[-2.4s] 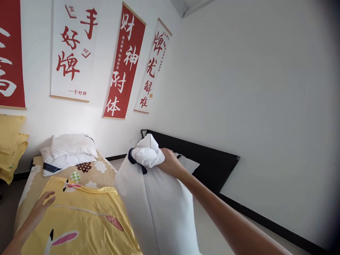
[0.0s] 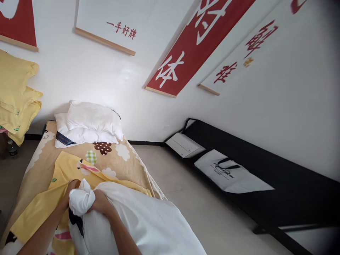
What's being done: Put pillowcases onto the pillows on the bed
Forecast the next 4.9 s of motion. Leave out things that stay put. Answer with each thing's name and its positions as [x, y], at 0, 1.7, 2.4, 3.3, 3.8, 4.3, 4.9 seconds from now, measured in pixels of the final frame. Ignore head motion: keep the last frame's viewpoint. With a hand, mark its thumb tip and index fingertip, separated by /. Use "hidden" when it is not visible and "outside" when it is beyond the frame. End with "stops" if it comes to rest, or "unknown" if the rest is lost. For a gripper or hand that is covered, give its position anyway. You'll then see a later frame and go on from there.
white pillow: [138, 223] hidden hidden hidden outside hidden hidden

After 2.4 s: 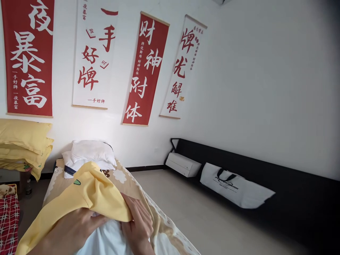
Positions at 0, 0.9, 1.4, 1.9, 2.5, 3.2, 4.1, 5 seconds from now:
white pillow: [105, 239] [111, 228] [104, 218] [102, 220] [93, 221] [89, 221] [97, 229] [80, 227]
yellow cartoon-print pillowcase: [88, 195] [84, 191] [85, 186] [88, 184] [82, 184] [90, 179] [91, 190] [87, 187]
left hand: [83, 220]/[108, 216] [84, 209]/[106, 194] unknown
right hand: [124, 207]/[120, 194] [127, 194]/[119, 187] [135, 205]/[126, 191] [129, 212]/[126, 210] [117, 207]/[115, 200] [117, 207]/[119, 206] [122, 209]/[123, 210] [106, 217]/[108, 220]

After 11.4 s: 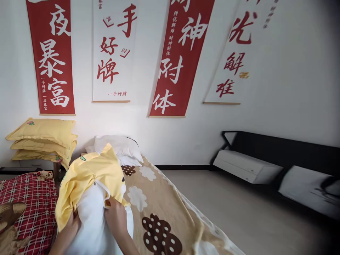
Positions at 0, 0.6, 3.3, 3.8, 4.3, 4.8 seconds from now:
white pillow: [93, 221] [90, 224] [87, 230] [81, 242] outside [62, 245]
yellow cartoon-print pillowcase: [90, 176] [84, 175] [89, 179] [81, 185] [83, 215] [89, 206]
left hand: [75, 204]/[71, 199] [66, 196]/[65, 199] [56, 215]/[60, 215] [95, 216]/[96, 201] outside [100, 251]/outside
right hand: [113, 212]/[109, 212] [108, 203]/[111, 210] [112, 205]/[117, 214] [97, 233]/[109, 239] unknown

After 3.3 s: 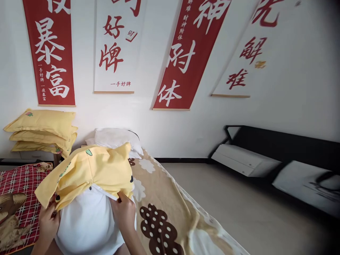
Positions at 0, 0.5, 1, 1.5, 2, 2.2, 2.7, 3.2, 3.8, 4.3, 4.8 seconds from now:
white pillow: [88, 221] [82, 235] [64, 253] [63, 237] [97, 238] [101, 229] [99, 213] [123, 239] [141, 235] [154, 241] [148, 235]
yellow cartoon-print pillowcase: [89, 171] [82, 179] [83, 207] [90, 200] [78, 196] [67, 192] [50, 183] [71, 192] [75, 193] [73, 199] [79, 200]
left hand: [57, 207]/[60, 206] [96, 210]/[98, 195] [104, 247]/[103, 253] [101, 243]/outside [90, 231]/[88, 246] [83, 223]/[78, 236] [64, 212]/[68, 226] [86, 194]/[89, 191] [105, 193]/[102, 195] [97, 188]/[103, 189] [106, 208]/[115, 202]
right hand: [113, 197]/[119, 206] [98, 226]/[111, 232] unknown

